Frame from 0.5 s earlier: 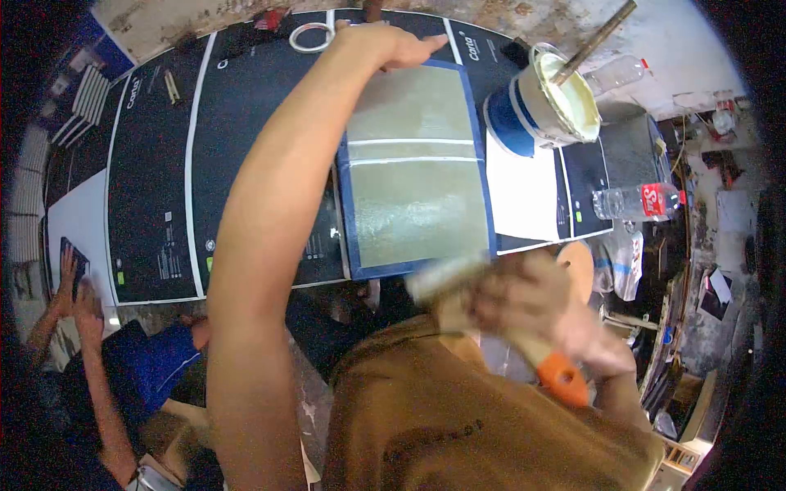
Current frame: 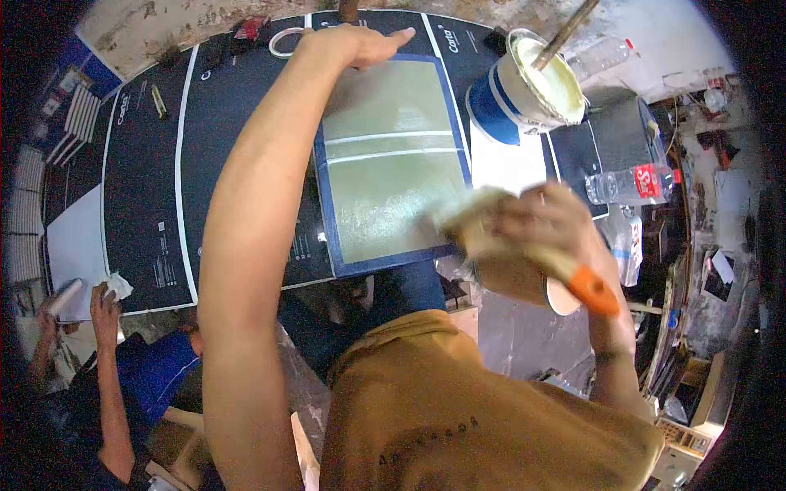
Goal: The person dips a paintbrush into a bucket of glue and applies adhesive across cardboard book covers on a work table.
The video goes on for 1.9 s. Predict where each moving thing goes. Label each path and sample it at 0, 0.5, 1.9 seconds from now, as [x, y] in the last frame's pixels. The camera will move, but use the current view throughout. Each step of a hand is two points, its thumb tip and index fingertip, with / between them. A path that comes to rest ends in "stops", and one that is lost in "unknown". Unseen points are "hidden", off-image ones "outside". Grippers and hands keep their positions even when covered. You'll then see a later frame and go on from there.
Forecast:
wooden paintbrush with orange handle tip: [526, 249] [617, 216] [422, 95]
left hand: [411, 39]/[375, 50] [366, 89]/[335, 73] [350, 265]/[330, 221]
right hand: [518, 257]/[504, 235] [600, 231]/[592, 208] [435, 114]/[424, 98]

